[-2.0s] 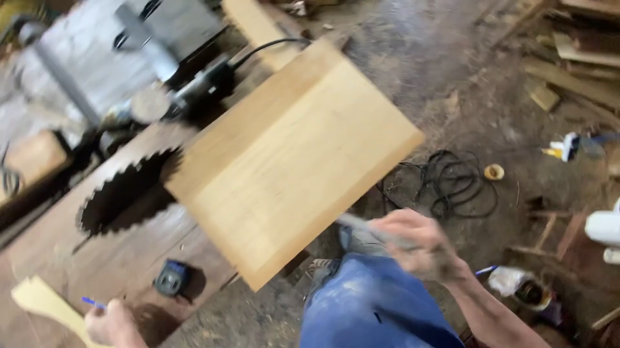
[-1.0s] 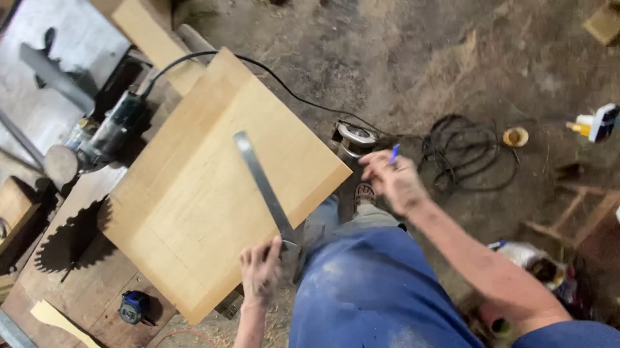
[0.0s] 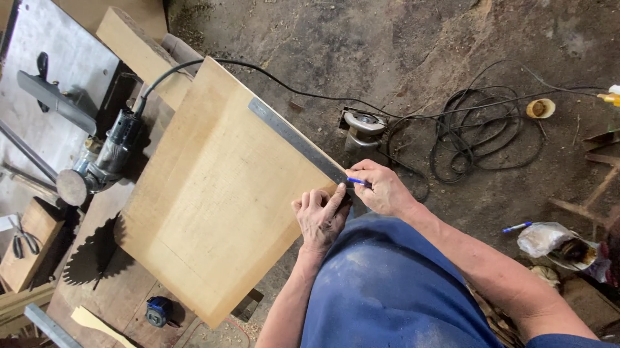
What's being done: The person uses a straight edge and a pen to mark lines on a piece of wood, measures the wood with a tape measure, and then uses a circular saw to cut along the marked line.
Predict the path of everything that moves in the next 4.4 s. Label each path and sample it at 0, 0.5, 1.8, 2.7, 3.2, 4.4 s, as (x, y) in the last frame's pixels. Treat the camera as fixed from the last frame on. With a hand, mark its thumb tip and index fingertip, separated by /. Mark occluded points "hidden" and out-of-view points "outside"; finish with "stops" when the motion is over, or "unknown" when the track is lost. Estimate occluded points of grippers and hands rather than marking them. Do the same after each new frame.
blue and white pen: (358, 182) (355, 183) (367, 187) (364, 190) (383, 147) (283, 103)
right hand: (356, 182)/(346, 177) (356, 183)/(345, 174) (362, 184)/(350, 179) (362, 188)/(348, 179) (388, 160)/(372, 151) (267, 105)/(266, 100)

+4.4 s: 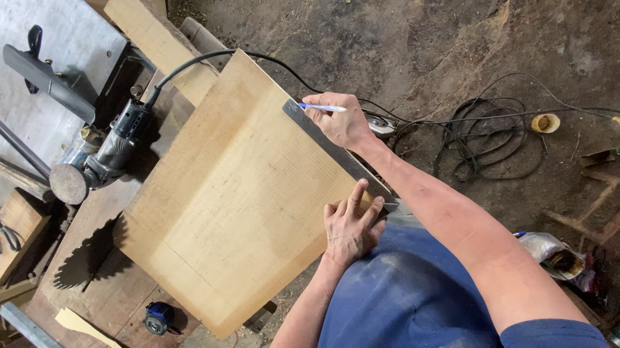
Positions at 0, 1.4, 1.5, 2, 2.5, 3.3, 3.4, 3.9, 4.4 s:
blue and white pen: (322, 107) (322, 93) (318, 100) (320, 104) (317, 105) (369, 158) (371, 158) (369, 157) (423, 216)
right hand: (304, 108)/(302, 102) (309, 94)/(305, 94) (309, 98)/(304, 101) (306, 104)/(301, 104) (305, 102)/(301, 101) (356, 154)/(350, 150) (357, 154)/(352, 149) (356, 153)/(350, 150) (416, 216)/(406, 210)

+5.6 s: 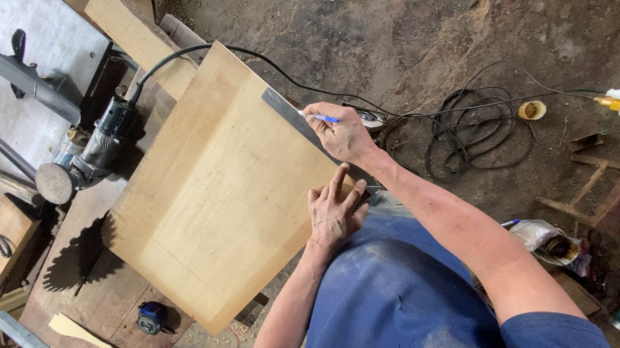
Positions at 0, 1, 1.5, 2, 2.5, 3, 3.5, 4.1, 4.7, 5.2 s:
metal try square: (312, 135) (242, 242) (228, 105) (243, 82) (249, 70) (249, 68) (251, 79) (249, 82) (242, 75) (241, 104)
blue and white pen: (321, 117) (481, 185) (362, 143) (331, 133) (329, 129) (326, 129) (267, 59) (233, 38) (268, 72) (408, 155)
left hand: (363, 199)/(362, 184) (171, 305)/(186, 296) (169, 79)/(168, 73) (199, 57)/(194, 51) (212, 44)/(201, 41) (210, 46)/(200, 44) (210, 47)/(200, 45) (214, 50)/(201, 47) (211, 47)/(199, 43) (179, 77)/(179, 74)
right hand: (307, 114)/(303, 114) (464, 185)/(454, 181) (345, 158)/(343, 140) (312, 148)/(317, 125) (311, 143)/(310, 123) (310, 141)/(307, 120) (252, 59)/(248, 50) (216, 38)/(214, 38) (251, 67)/(251, 77) (388, 156)/(383, 152)

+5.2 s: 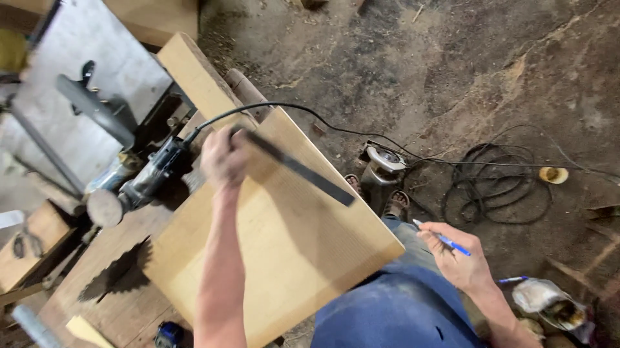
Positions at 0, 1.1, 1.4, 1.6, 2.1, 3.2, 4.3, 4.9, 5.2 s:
metal try square: (291, 162) (286, 258) (284, 262) (215, 266) (126, 327) (129, 334) stops
blue and white pen: (444, 239) (417, 222) (433, 217) (442, 218) (359, 226) (321, 127) (321, 82) (357, 74) (359, 75)
blue and black tape measure: (170, 335) (170, 335) (170, 335) (170, 335) (170, 335) (174, 310) (139, 286) (132, 282) (126, 284)
left hand: (239, 132)/(239, 129) (236, 277)/(242, 273) (237, 276)/(243, 268) (194, 310)/(194, 308) (141, 340)/outside (179, 313)/(171, 294) (137, 278)/(132, 279) (133, 274)/(128, 279) (128, 276)/(123, 284)
right hand: (424, 236)/(419, 230) (399, 228)/(408, 208) (416, 217)/(420, 201) (420, 211)/(427, 200) (346, 220)/(342, 218) (306, 131)/(306, 123) (303, 85)/(306, 81) (340, 69)/(346, 75) (339, 70)/(346, 76)

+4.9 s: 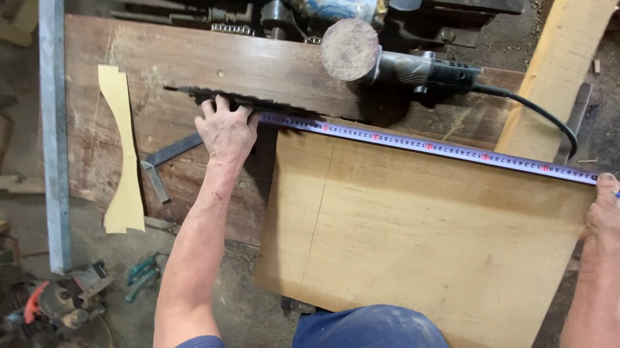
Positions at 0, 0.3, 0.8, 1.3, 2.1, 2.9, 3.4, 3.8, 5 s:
blue and white pen: (616, 194) outside outside outside outside outside outside outside outside
blue and black tape measure: (238, 116) (235, 113) (233, 115) (232, 112) (209, 251) (212, 270) (251, 279) (255, 272) (254, 268)
left hand: (257, 115)/(248, 114) (256, 114)/(245, 115) (256, 112)/(246, 111) (248, 112)/(245, 113) (223, 248)/(228, 249) (227, 271)/(229, 273) (270, 281)/(255, 280) (270, 277)/(259, 272) (269, 276)/(259, 266)
right hand: (605, 172)/(606, 183) (616, 177)/(611, 186) (618, 182)/outside (611, 178)/(616, 179) outside (529, 341)/outside outside outside (528, 336)/(527, 343)

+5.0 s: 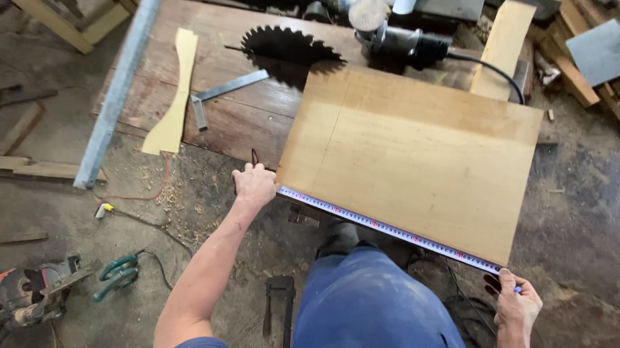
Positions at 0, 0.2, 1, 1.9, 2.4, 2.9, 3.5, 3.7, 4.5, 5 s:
wide wooden board: (409, 162) (409, 162) (409, 162) (409, 162) (409, 162) (409, 162) (393, 162) (395, 168) (453, 87) (395, 175)
blue and white pen: (517, 289) (515, 289) (337, 197) (302, 171) (286, 172) (234, 104) (245, 106) stops
blue and black tape measure: (265, 184) (264, 184) (286, 190) (201, 101) stops
left hand: (280, 186)/(271, 181) (279, 187)/(270, 181) (298, 193)/(303, 174) (280, 176)/(284, 168) (281, 178)/(279, 174) (234, 118)/(230, 109) (414, 114)/(415, 92) (426, 98)/(410, 86) (364, 166)/(356, 140) unknown
right hand: (506, 269)/(505, 278) (504, 268)/(500, 277) (320, 204)/(323, 194) (293, 190)/(292, 154) (294, 196)/(292, 166) (370, 234)/(377, 223) (371, 223)/(363, 224) (355, 229)/(345, 226) (538, 187)/(537, 209) (383, 94)/(395, 96)

